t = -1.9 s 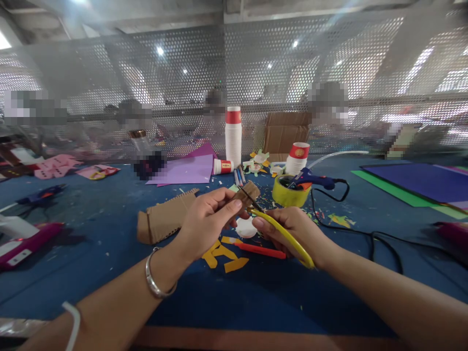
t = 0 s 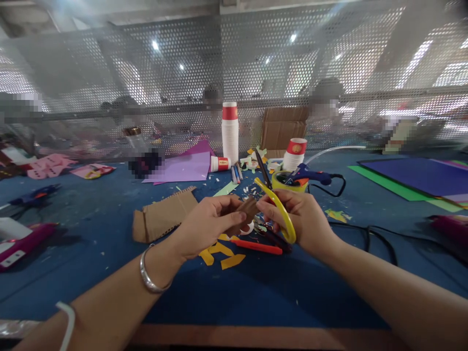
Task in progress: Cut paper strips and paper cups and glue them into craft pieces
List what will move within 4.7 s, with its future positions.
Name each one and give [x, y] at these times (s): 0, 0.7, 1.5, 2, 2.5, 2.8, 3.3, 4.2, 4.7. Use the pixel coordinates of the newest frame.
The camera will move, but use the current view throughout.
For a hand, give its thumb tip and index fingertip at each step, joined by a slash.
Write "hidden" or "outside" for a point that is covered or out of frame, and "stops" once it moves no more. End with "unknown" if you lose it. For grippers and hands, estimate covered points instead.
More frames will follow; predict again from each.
yellow-handled scissors: [275, 200] [264, 211] [265, 222] [266, 223] [267, 223] [265, 221] [265, 221] [265, 217] [264, 223]
small brown cardboard piece: [247, 210] [229, 186] [237, 192] [237, 194] [238, 199] [237, 200] [234, 205] [229, 188] [236, 193]
left hand: [253, 215]/[250, 216] [231, 189]/[230, 194] [238, 196]/[238, 202] [238, 198]/[236, 207] [240, 204]/[237, 212] [240, 202]/[237, 211] [241, 202]/[236, 211] [232, 190]/[224, 191] [238, 198]/[231, 199]
right hand: [252, 205]/[259, 209] [246, 223]/[255, 216] [243, 229]/[260, 232] [243, 225]/[271, 236] [242, 226]/[272, 237] [242, 225]/[273, 237] [243, 223]/[271, 237] [246, 222]/[267, 225] [244, 230]/[264, 232]

